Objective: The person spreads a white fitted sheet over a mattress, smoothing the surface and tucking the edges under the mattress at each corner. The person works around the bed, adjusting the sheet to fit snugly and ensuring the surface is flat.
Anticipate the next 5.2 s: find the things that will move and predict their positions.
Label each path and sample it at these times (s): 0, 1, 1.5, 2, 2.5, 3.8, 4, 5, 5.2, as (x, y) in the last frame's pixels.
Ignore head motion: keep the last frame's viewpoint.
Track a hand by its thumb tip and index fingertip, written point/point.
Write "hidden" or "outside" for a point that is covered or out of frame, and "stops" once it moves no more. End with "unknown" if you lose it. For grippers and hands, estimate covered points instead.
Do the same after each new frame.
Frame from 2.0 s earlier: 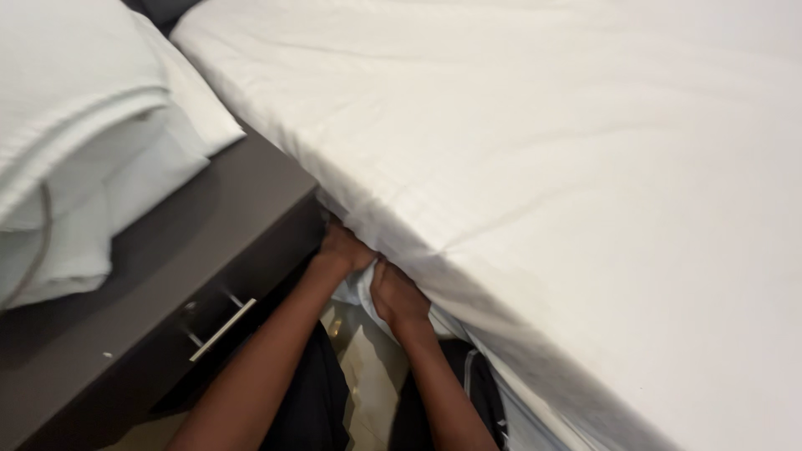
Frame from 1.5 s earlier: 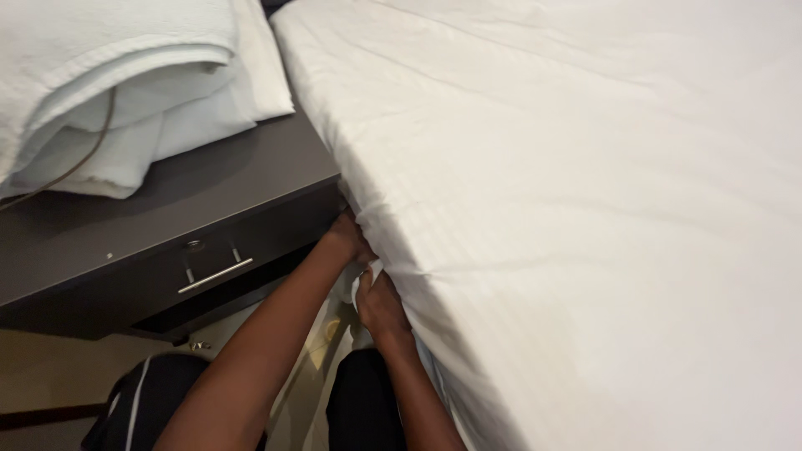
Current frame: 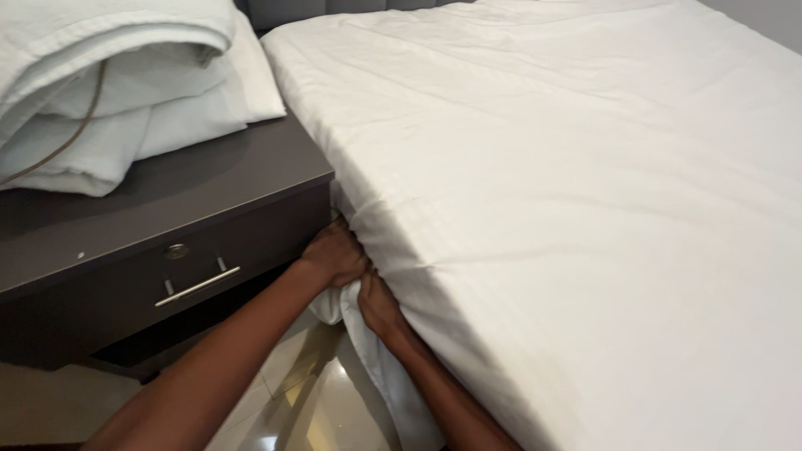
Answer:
white fitted sheet: (564, 194) (551, 187) (546, 195) (571, 210) (575, 215) (567, 192) (565, 195) (556, 182) (557, 186)
left hand: (367, 256)/(361, 241) (375, 257)/(377, 234) (365, 262)/(362, 237) (393, 271)/(390, 238) (387, 260)/(388, 232) (375, 253)/(372, 241) (375, 253)/(372, 239) (371, 245)/(372, 222) (373, 241)/(368, 227)
right hand: (364, 270)/(366, 258) (350, 299)/(368, 264) (341, 296)/(350, 268) (352, 340)/(394, 282) (363, 318)/(389, 272) (360, 289)/(373, 256) (369, 285)/(371, 257) (362, 262)/(366, 244) (356, 277)/(365, 256)

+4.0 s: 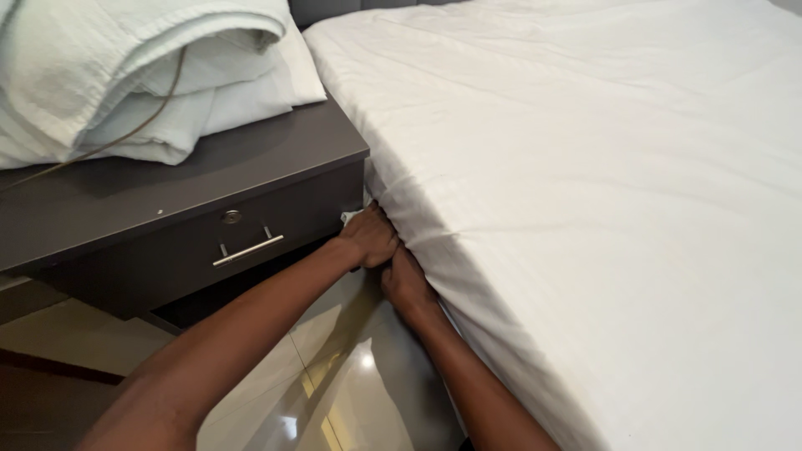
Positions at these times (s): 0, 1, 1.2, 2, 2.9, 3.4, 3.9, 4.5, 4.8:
white fitted sheet: (583, 182) (575, 168) (575, 173) (568, 176) (549, 172) (570, 185) (593, 191) (566, 170) (557, 164)
left hand: (397, 235)/(395, 223) (395, 226)/(396, 206) (396, 224)/(391, 212) (383, 226)/(375, 200) (373, 147)/(372, 162) (372, 148)/(372, 156) (385, 194)/(371, 186) (374, 239)/(373, 200) (386, 225)/(374, 198)
right hand: (391, 266)/(393, 240) (386, 242)/(389, 226) (380, 257)/(389, 237) (378, 243)/(382, 222) (373, 264)/(377, 235) (380, 265)/(386, 245) (375, 298)/(381, 268) (459, 129)/(465, 107) (463, 127)/(466, 108)

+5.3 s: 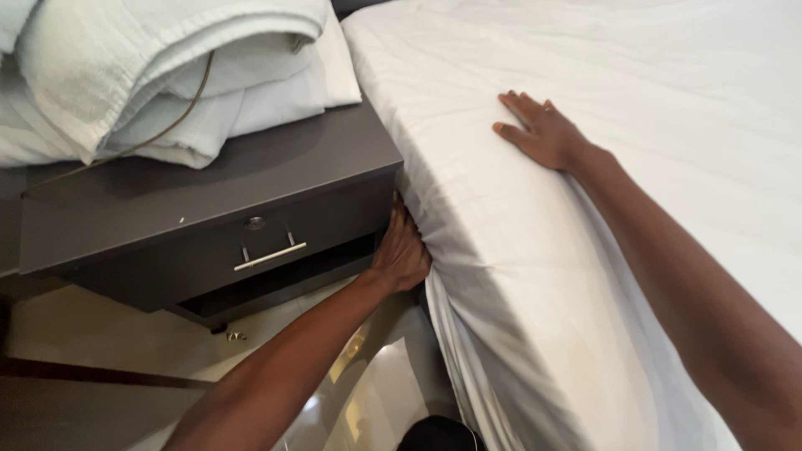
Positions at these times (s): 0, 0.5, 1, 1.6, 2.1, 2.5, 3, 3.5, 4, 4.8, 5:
white fitted sheet: (608, 194) (588, 191) (626, 184) (623, 212) (611, 213) (620, 217) (613, 225) (598, 219) (602, 201) (611, 199) (604, 204)
left hand: (428, 249)/(421, 208) (431, 256)/(434, 220) (419, 246)/(426, 223) (446, 265)/(427, 217) (446, 276)/(435, 224) (433, 272)/(432, 229) (443, 273)/(438, 228) (438, 252)/(433, 212) (426, 224)/(424, 195) (424, 212)/(419, 185) (420, 214)/(414, 187)
right hand: (499, 127)/(504, 95) (495, 128)/(503, 97) (499, 125)/(509, 95) (499, 141)/(507, 111) (499, 149)/(507, 120) (501, 148)/(511, 118) (492, 129)/(504, 116) (480, 110)/(495, 109) (471, 94)/(481, 89) (483, 99)/(482, 87) (485, 100)/(485, 89)

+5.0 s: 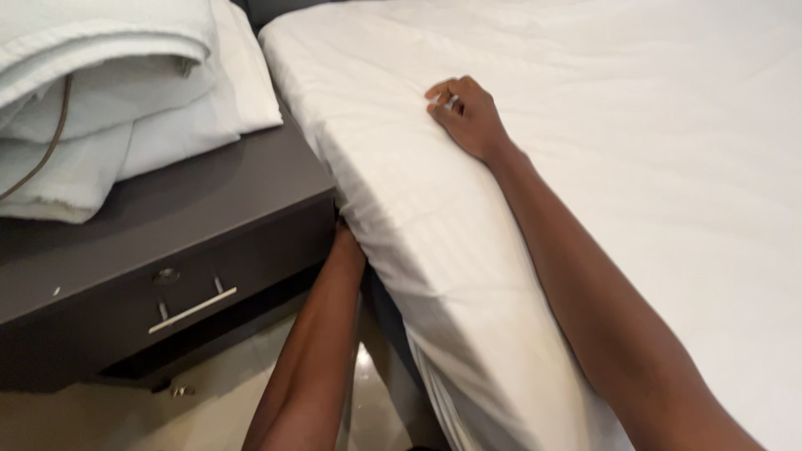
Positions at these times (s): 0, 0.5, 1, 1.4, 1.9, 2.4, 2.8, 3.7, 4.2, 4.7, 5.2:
white fitted sheet: (558, 200) (569, 220) (588, 229) (609, 242) (586, 234) (579, 233) (562, 227) (598, 222) (504, 103) (465, 36) (456, 31)
left hand: (377, 226)/(369, 197) (380, 242)/(368, 207) (392, 304)/(380, 261) (386, 247)/(366, 221) (336, 184)/(351, 182) (330, 180)/(350, 170) (324, 172)/(335, 164) (420, 261)/(375, 247) (332, 61)/(274, 53) (278, 48)/(252, 77) (248, 36)/(228, 76)
right hand: (430, 108)/(429, 97) (442, 153)/(439, 120) (452, 167)/(451, 131) (452, 173)/(449, 139) (455, 175)/(452, 140) (446, 170)/(445, 136) (426, 169)/(441, 136) (424, 169)/(433, 150) (447, 92)/(445, 77) (412, 79)/(412, 56) (417, 65)/(418, 39)

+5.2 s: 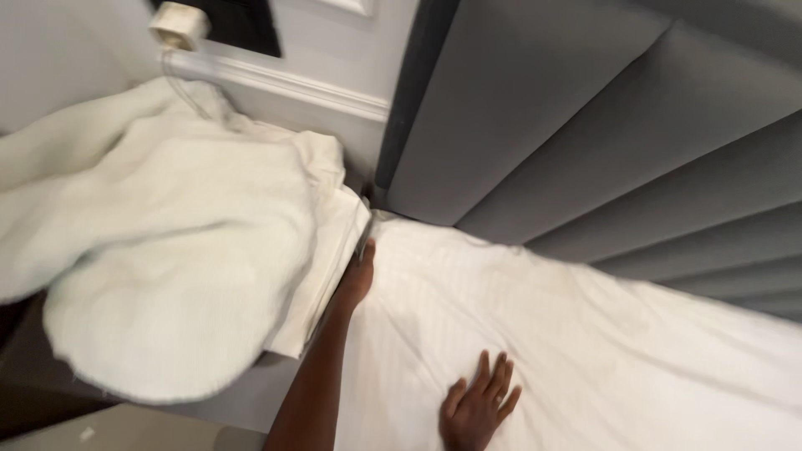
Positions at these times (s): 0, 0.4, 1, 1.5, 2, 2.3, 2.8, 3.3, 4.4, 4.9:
white fitted sheet: (551, 357) (507, 340) (506, 315) (537, 336) (533, 337) (530, 336) (525, 338) (524, 339) (505, 328) (492, 331)
left hand: (372, 244)/(352, 242) (362, 268)/(352, 260) (359, 243)/(348, 241) (352, 248)/(344, 244) (349, 256)/(337, 250) (355, 257)/(343, 250) unknown
right hand: (463, 380)/(488, 356) (409, 304)/(422, 267) (373, 219)/(380, 215) (363, 224)/(374, 227) (359, 219)/(369, 224) (360, 215)/(371, 220) (362, 228)/(374, 232) (355, 231)/(366, 235) (331, 215)/(345, 217) (324, 242)/(336, 243)

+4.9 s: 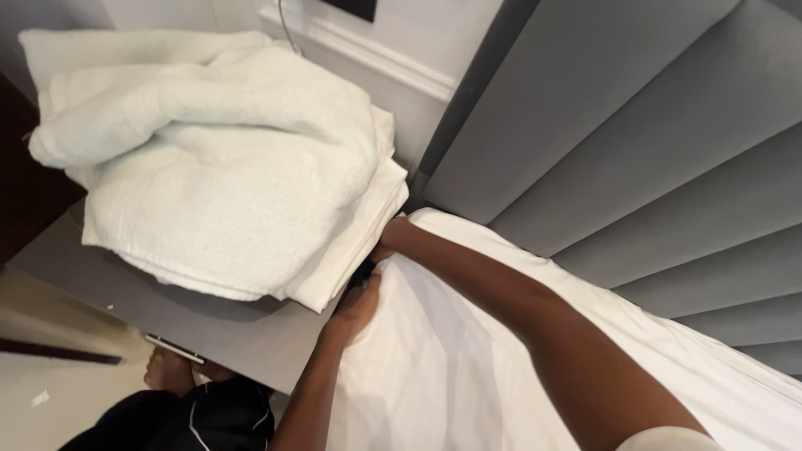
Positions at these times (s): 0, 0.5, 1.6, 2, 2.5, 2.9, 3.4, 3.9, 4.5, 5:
white fitted sheet: (520, 351) (526, 346) (544, 377) (571, 384) (575, 374) (576, 373) (562, 371) (554, 359) (562, 380) (573, 392)
left hand: (372, 272)/(361, 280) (377, 278)/(361, 283) (361, 304)/(347, 293) (358, 318)/(342, 321) (358, 320)/(343, 310) (363, 317)/(344, 311) (357, 317)/(344, 315) (352, 312)/(345, 313) (344, 310)/(347, 316) (422, 320)/(407, 279)
right hand: (347, 247)/(357, 249) (335, 239)/(346, 241) (338, 288)/(348, 284) (333, 298)/(342, 292) (334, 301)/(342, 295) (335, 301)/(341, 294) (391, 237)/(398, 231) (384, 221)/(393, 217) (417, 263)/(408, 237) (584, 367)/(589, 336)

